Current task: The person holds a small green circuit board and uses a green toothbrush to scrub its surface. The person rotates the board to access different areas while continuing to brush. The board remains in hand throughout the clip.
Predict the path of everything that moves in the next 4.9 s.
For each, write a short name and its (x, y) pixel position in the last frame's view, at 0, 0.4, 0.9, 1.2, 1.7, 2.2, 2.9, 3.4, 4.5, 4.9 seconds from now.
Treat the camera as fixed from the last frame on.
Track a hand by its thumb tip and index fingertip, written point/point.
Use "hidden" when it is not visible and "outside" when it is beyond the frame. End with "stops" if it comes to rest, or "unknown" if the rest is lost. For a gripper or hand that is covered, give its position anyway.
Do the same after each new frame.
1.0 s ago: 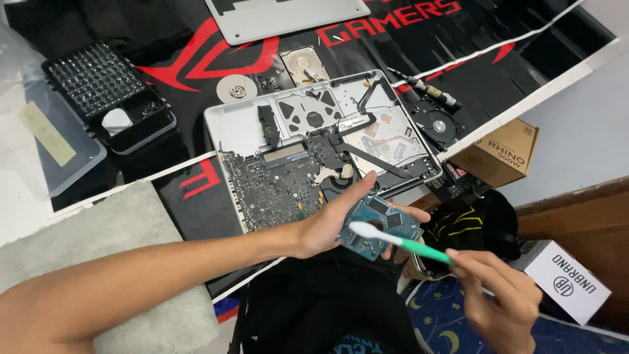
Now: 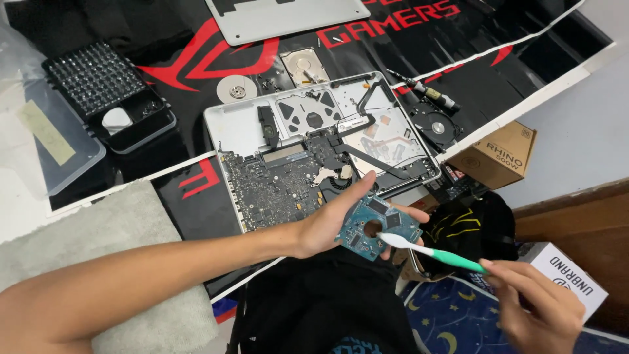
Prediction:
green and white toothbrush: (439, 256) (447, 254) (448, 244) (459, 243) (426, 225) (396, 262) (392, 257) (413, 232) (390, 252) (403, 244)
left hand: (377, 173)/(428, 225) (375, 171)/(427, 223) (374, 171)/(428, 222) (376, 172)/(430, 223) (370, 175)/(415, 229) (367, 166)/(425, 219) stops
right hand: (487, 271)/(479, 262) (495, 271)/(485, 261) (492, 267)/(484, 259) (498, 265)/(494, 255) (463, 262)/(464, 245) (448, 273)/(444, 261) (444, 269)/(441, 257) (449, 265)/(446, 250) (432, 272)/(432, 258) (444, 266)/(443, 252)

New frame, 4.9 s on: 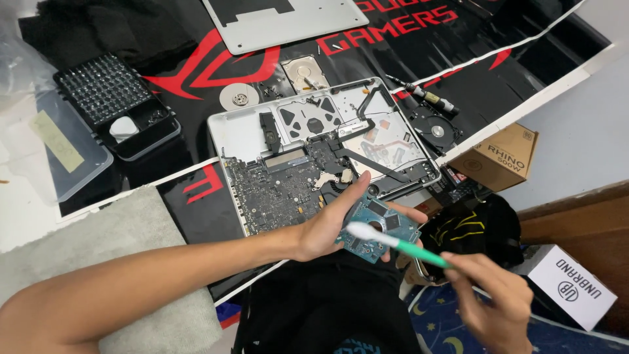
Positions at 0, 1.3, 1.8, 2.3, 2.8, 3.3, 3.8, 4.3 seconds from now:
green and white toothbrush: (405, 247) (409, 241) (405, 241) (408, 249) (418, 253) (425, 257) (447, 240) (432, 252)
right hand: (446, 269)/(445, 255) (449, 270)/(450, 253) (440, 273)/(441, 255) (450, 271)/(450, 255) (464, 270)/(460, 257) (475, 272)/(469, 261) (489, 263)/(488, 253) (483, 264)/(479, 254)

